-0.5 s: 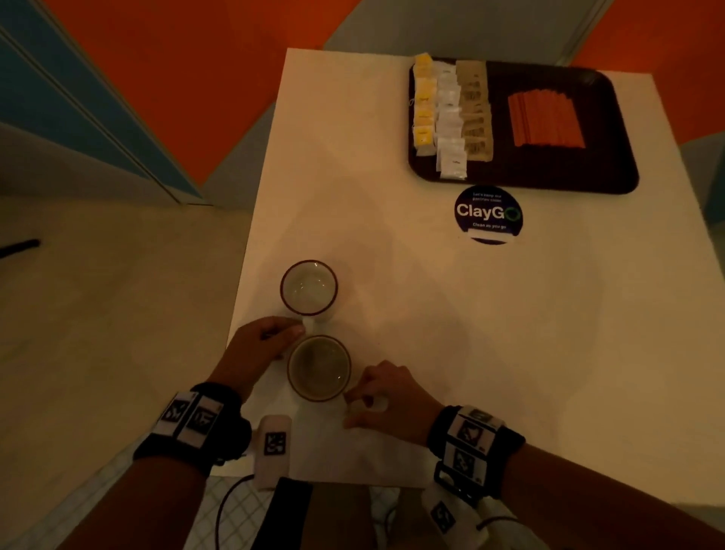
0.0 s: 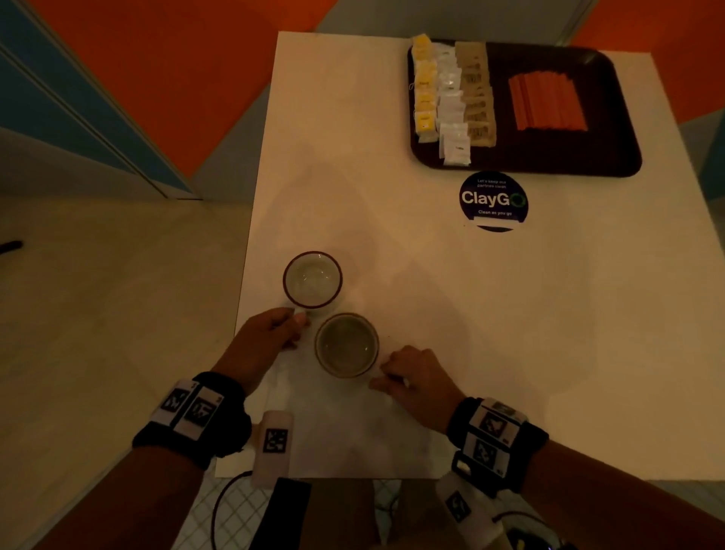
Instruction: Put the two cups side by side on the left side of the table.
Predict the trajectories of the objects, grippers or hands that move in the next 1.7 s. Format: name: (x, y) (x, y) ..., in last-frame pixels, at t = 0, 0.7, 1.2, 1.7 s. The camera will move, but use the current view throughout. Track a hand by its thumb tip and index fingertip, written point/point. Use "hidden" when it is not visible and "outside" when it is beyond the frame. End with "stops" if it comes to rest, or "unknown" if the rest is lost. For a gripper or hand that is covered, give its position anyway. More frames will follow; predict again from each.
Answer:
white cup with dark red rim: (313, 281) (319, 131) (323, 69) (325, 46)
white cup with thin brown rim: (347, 345) (371, 133) (375, 67) (373, 50)
left hand: (302, 315)/(313, 320) (313, 155)/(317, 162) (314, 89)/(318, 99) (319, 69)/(323, 74)
right hand: (368, 378)/(392, 393) (379, 162)/(382, 179) (383, 97)/(383, 110) (376, 82)/(377, 83)

